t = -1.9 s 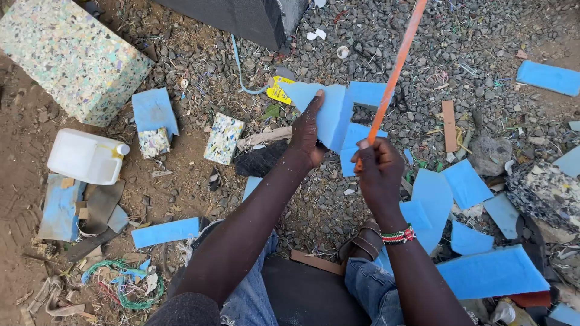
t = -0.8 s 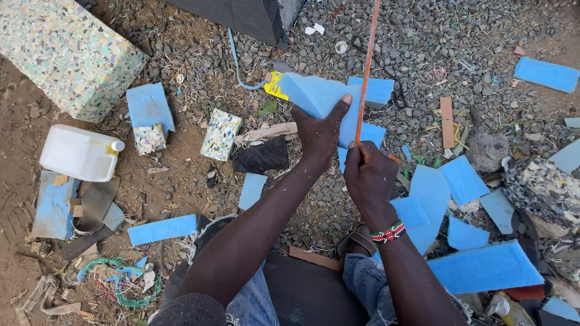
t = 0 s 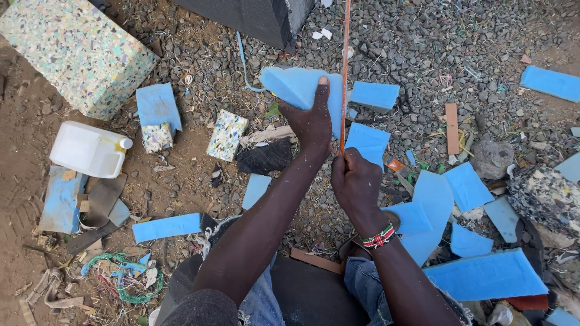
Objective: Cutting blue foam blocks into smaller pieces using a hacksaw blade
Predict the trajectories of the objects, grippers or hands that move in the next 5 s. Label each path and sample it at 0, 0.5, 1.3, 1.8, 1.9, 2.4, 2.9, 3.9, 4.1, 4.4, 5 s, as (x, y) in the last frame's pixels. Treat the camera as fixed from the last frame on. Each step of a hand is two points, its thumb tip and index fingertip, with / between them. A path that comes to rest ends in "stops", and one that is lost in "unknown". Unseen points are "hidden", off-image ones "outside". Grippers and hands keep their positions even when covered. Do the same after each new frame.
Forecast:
blue foam block: (305, 91) (275, 81) (220, 75) (182, 81) (194, 69) (348, 93) (343, 102) (336, 101) (341, 103) (333, 100) (276, 70)
orange hacksaw blade: (345, 77) (315, 86) (283, 141) (246, 150) (260, 161) (417, 79) (422, 66) (382, 68) (389, 70) (378, 70) (319, 94)
left hand: (328, 75)/(290, 90) (289, 68)/(267, 87) (221, 60)/(222, 83) (156, 71)/(183, 61) (170, 63)/(196, 68) (344, 126)/(343, 87) (363, 107)/(343, 104) (360, 104)/(333, 94) (365, 104)/(336, 94) (359, 97)/(327, 92) (291, 59)/(273, 69)
right hand: (343, 152)/(339, 168) (319, 167)/(325, 181) (296, 194)/(300, 199) (284, 213)/(292, 225) (295, 209)/(296, 219) (377, 139)/(366, 144) (386, 133)/(374, 134) (375, 140)/(366, 151) (379, 138)/(370, 150) (368, 141)/(360, 154) (329, 161)/(326, 164)

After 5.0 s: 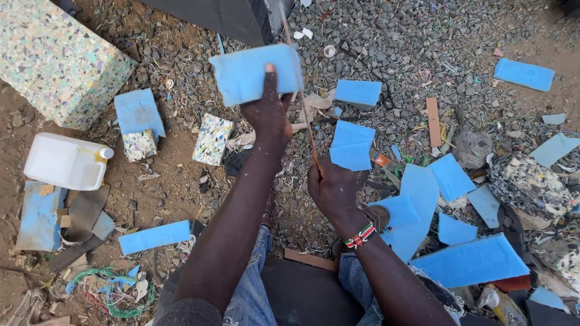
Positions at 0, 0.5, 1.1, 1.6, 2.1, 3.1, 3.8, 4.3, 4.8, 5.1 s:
blue foam block: (256, 73) (182, 55) (364, 117) (319, 95) (332, 98) (349, 105) (307, 83) (304, 79) (348, 101) (326, 94)
orange hacksaw blade: (302, 95) (321, 82) (428, 100) (409, 89) (374, 79) (390, 75) (340, 78) (338, 75) (390, 68) (363, 72)
left hand: (271, 62)/(254, 72) (200, 56)/(180, 62) (349, 133)/(350, 105) (309, 89)/(305, 103) (324, 93)/(315, 101) (354, 106)/(326, 103) (311, 76)/(289, 89) (309, 73)/(290, 85) (354, 100)/(325, 100) (331, 88)/(304, 95)
right hand: (315, 162)/(312, 165) (328, 159)/(322, 172) (409, 130)/(400, 134) (380, 128)/(365, 130) (362, 137)/(353, 154) (373, 136)/(365, 154) (334, 151)/(331, 169) (335, 152)/(331, 163) (371, 137)/(364, 153) (347, 145)/(344, 159)

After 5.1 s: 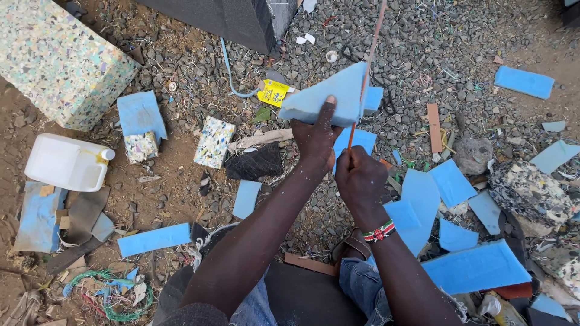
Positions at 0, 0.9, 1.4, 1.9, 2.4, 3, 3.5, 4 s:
blue foam block: (329, 99) (256, 73) (208, 53) (318, 113) (327, 104) (330, 114) (329, 114) (309, 97)
orange hacksaw blade: (366, 77) (313, 127) (289, 150) (383, 78) (333, 81) (316, 88) (328, 90) (294, 91)
left hand: (335, 92)/(307, 99) (250, 65)/(251, 89) (180, 72)/(213, 70) (302, 85)/(315, 100) (306, 88)/(323, 98) (319, 98)/(315, 109) (318, 95)/(309, 107) (297, 79)/(303, 86)
right hand: (350, 149)/(346, 163) (305, 180)/(304, 189) (303, 187)/(303, 199) (344, 154)/(336, 165) (331, 161)/(329, 173) (327, 164)/(323, 166) (328, 162)/(326, 162) (315, 170)/(315, 171)

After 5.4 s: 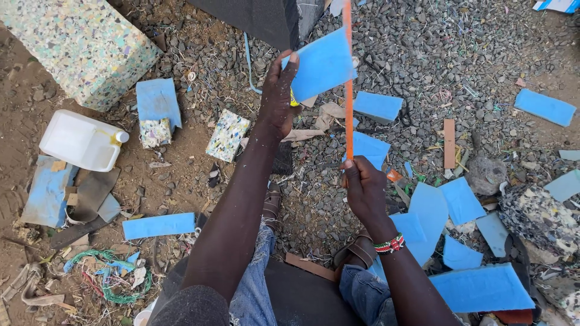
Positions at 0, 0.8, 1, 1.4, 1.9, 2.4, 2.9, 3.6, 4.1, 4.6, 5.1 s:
blue foam block: (319, 66) (337, 91) (344, 99) (358, 116) (347, 101) (331, 90) (306, 74) (332, 85) (362, 115) (342, 103) (312, 84)
orange hacksaw blade: (349, 91) (368, 103) (374, 106) (383, 105) (369, 99) (354, 111) (334, 120) (351, 121) (373, 120) (352, 120) (326, 129)
left hand: (292, 58)/(294, 51) (340, 120)/(318, 70) (344, 127)/(327, 78) (350, 142)/(348, 90) (341, 124)/(327, 76) (333, 108)/(309, 65) (313, 92)/(279, 62) (337, 110)/(307, 74) (360, 137)/(341, 95) (344, 124)/(318, 88) (317, 104)/(284, 76)
right hand: (347, 163)/(340, 170) (369, 157)/(370, 136) (374, 157)/(377, 133) (382, 153)/(385, 132) (372, 158)/(373, 135) (363, 162)/(361, 138) (350, 172)/(346, 148) (360, 166)/(357, 144) (374, 153)/(374, 133) (355, 159)/(355, 137) (336, 178)/(334, 153)

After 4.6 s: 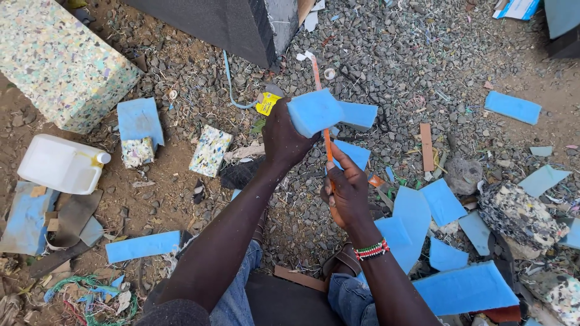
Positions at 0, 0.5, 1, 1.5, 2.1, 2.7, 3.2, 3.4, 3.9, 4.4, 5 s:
blue foam block: (314, 111) (285, 94) (287, 93) (303, 108) (321, 127) (294, 101) (305, 103) (315, 121) (323, 129) (315, 118) (297, 103)
orange hacksaw blade: (324, 127) (298, 136) (305, 141) (330, 136) (334, 128) (314, 132) (326, 133) (340, 121) (342, 141) (326, 136) (316, 135)
left hand: (318, 131)/(291, 98) (291, 113)/(257, 88) (290, 117)/(263, 89) (312, 121)/(287, 95) (335, 156)/(314, 94) (308, 124)/(268, 79) (322, 128)/(285, 76) (333, 135)/(299, 94) (339, 152)/(316, 97) (324, 140)/(297, 91) (316, 125)/(267, 84)
right hand: (330, 164)/(329, 143) (310, 184)/(308, 159) (320, 187)/(316, 164) (342, 169)/(336, 147) (346, 164)/(341, 146) (327, 174)/(323, 152) (335, 168)/(336, 147) (350, 160)/(348, 143) (350, 162)/(347, 146) (334, 168)/(331, 150) (328, 177)/(324, 154)

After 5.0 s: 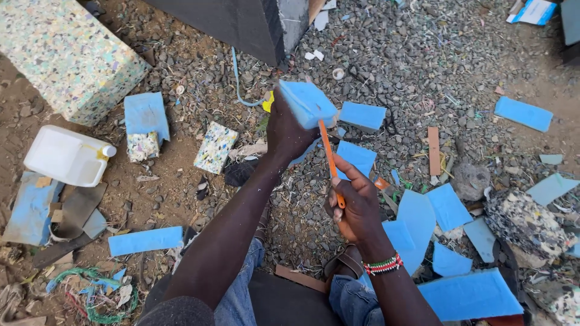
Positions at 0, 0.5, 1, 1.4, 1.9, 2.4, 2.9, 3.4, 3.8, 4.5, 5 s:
blue foam block: (305, 104) (330, 121) (290, 96) (268, 89) (323, 118) (292, 101) (280, 95) (313, 118) (286, 100) (275, 84) (320, 115)
orange hacksaw blade: (324, 138) (339, 134) (311, 143) (296, 148) (330, 138) (308, 145) (307, 150) (322, 140) (301, 148) (299, 163) (341, 133)
thin blue foam slice: hidden hidden hidden hidden hidden hidden hidden hidden hidden (308, 121) (370, 58)
left hand: (325, 127)/(276, 84) (334, 146)/(308, 95) (306, 116)/(259, 76) (279, 111)/(233, 74) (323, 143)/(304, 94) (297, 126)/(266, 77) (286, 120)/(253, 76) (305, 143)/(293, 91) (287, 131)/(259, 80) (313, 120)/(291, 103) (332, 145)/(305, 84)
right hand: (335, 181)/(331, 157) (344, 167)/(342, 148) (325, 187)/(320, 163) (319, 199)/(309, 173) (339, 174)/(334, 153) (323, 190)/(316, 166) (325, 193)/(316, 168) (333, 177)/(327, 155) (317, 193)/(309, 169) (314, 199)/(305, 173) (344, 169)/(331, 159)

